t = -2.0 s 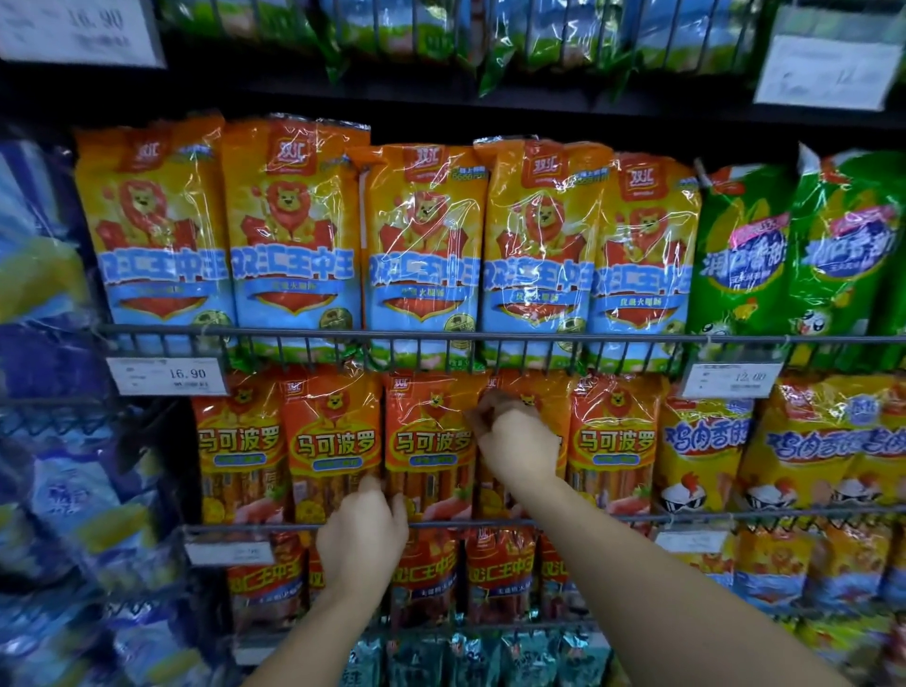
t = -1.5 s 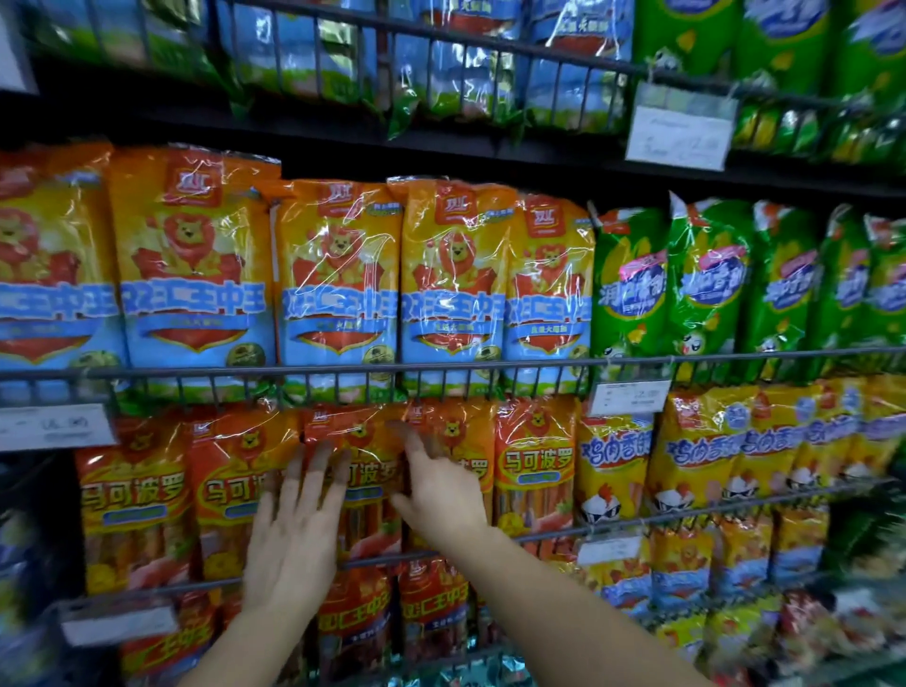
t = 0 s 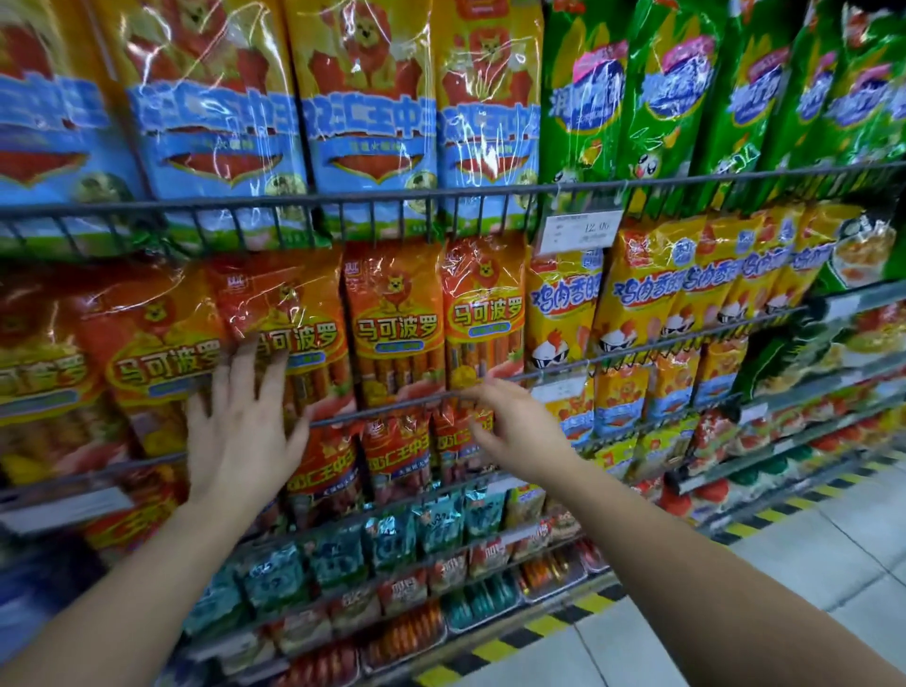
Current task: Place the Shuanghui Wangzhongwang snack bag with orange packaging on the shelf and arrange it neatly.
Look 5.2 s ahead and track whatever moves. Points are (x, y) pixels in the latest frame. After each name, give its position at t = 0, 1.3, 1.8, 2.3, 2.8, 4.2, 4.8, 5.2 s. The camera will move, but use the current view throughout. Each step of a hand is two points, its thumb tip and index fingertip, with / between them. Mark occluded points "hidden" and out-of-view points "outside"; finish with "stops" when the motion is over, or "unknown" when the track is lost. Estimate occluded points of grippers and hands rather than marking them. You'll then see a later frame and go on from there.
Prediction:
orange and blue Shuanghui Wangzhongwang bag: hidden (533, 426) (540, 426) (536, 428) (530, 429) (525, 429) (523, 448) (523, 448)
left hand: (303, 417)/(272, 361) (527, 428)/(500, 419) (520, 428)/(503, 435) (520, 428)/(521, 446) (521, 428)/(512, 449) (522, 457)/(518, 413) (551, 500)/(537, 475) (560, 511)/(545, 499)
right hand: (466, 418)/(458, 389) (570, 406)/(564, 396) (570, 406)/(570, 379) (556, 407)/(561, 400) (550, 405)/(561, 404) (563, 421)/(550, 398) (610, 473)/(609, 473) (602, 488)/(601, 476)

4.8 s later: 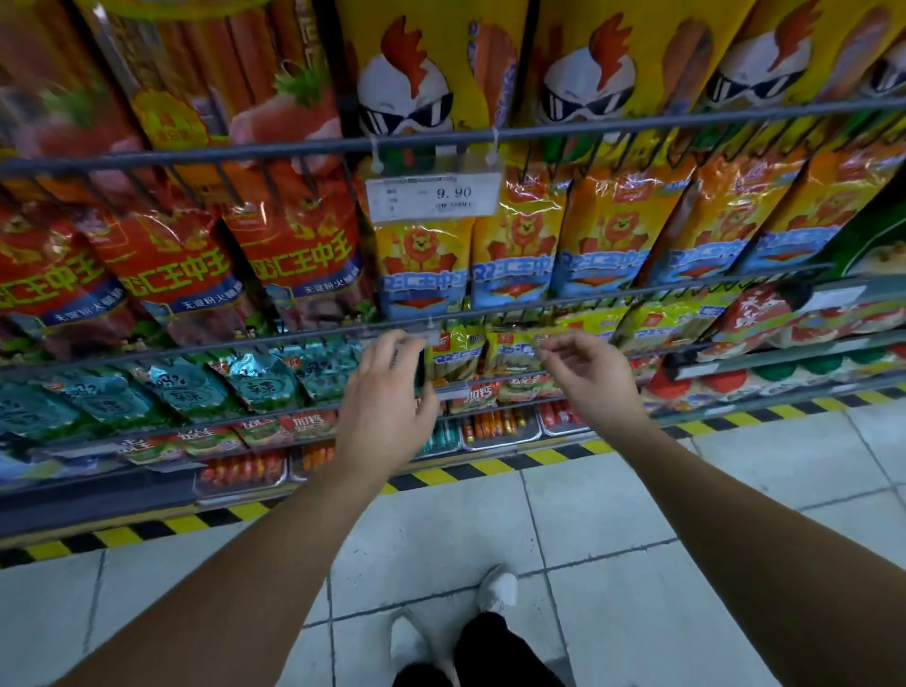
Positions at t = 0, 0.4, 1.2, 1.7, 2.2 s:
left hand: (429, 381)/(423, 340) (477, 385)/(465, 366) (490, 357)/(488, 367) (487, 353)/(487, 375) (491, 359)/(489, 365)
right hand: (542, 355)/(542, 354) (549, 366)/(557, 349) (540, 341)/(545, 339) stops

